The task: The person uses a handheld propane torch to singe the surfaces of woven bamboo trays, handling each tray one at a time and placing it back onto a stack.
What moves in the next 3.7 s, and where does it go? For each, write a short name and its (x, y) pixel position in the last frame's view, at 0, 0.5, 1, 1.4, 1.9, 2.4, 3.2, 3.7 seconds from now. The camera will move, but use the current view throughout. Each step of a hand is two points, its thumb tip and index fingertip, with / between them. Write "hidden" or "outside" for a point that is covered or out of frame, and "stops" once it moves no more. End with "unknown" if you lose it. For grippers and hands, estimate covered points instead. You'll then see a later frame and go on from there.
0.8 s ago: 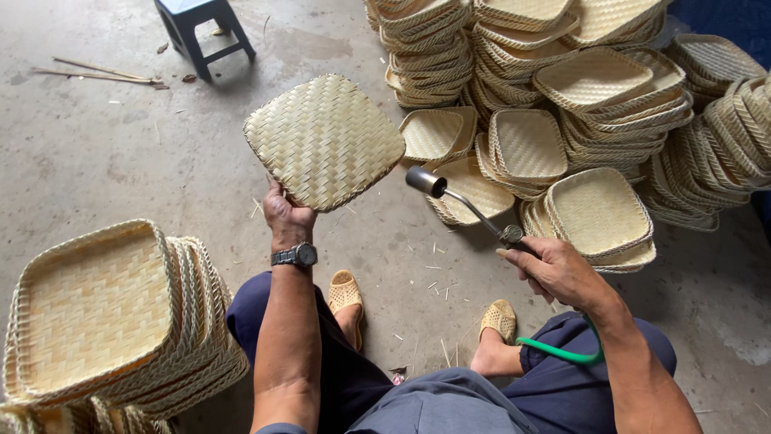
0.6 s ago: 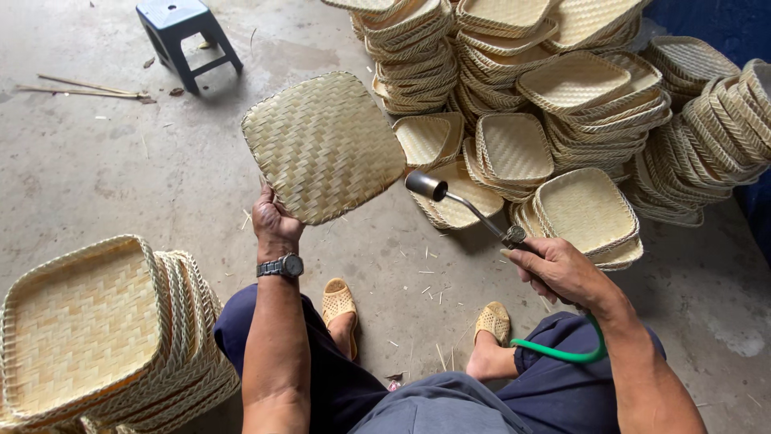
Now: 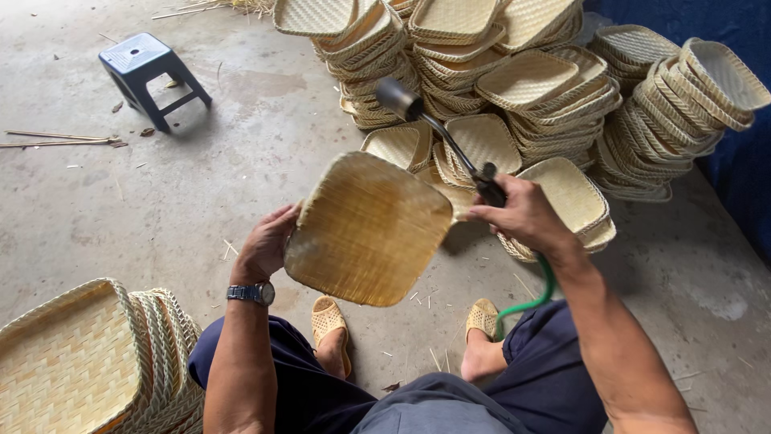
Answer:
square woven bamboo tray: (367, 229) (406, 207) (399, 165) (274, 130) (281, 151) (302, 193) (284, 192) (22, 289)
propane torch with green hose: (467, 165) (453, 157) (497, 129) (478, 222) (474, 223) (479, 216) (473, 190) (471, 187)
left hand: (293, 207)/(309, 203) (281, 192)/(289, 184) (339, 232)/(361, 212) (221, 203)/(238, 179) (198, 202)/(219, 181) (214, 195)/(241, 195) (250, 203)/(257, 193) (126, 282)/(107, 264)
right hand: (467, 213)/(480, 206) (455, 209)/(464, 205) (483, 175)/(489, 182) (496, 245)/(501, 264) (489, 251)/(494, 271) (496, 239)/(502, 259) (490, 219)/(493, 235) (483, 210)/(490, 224)

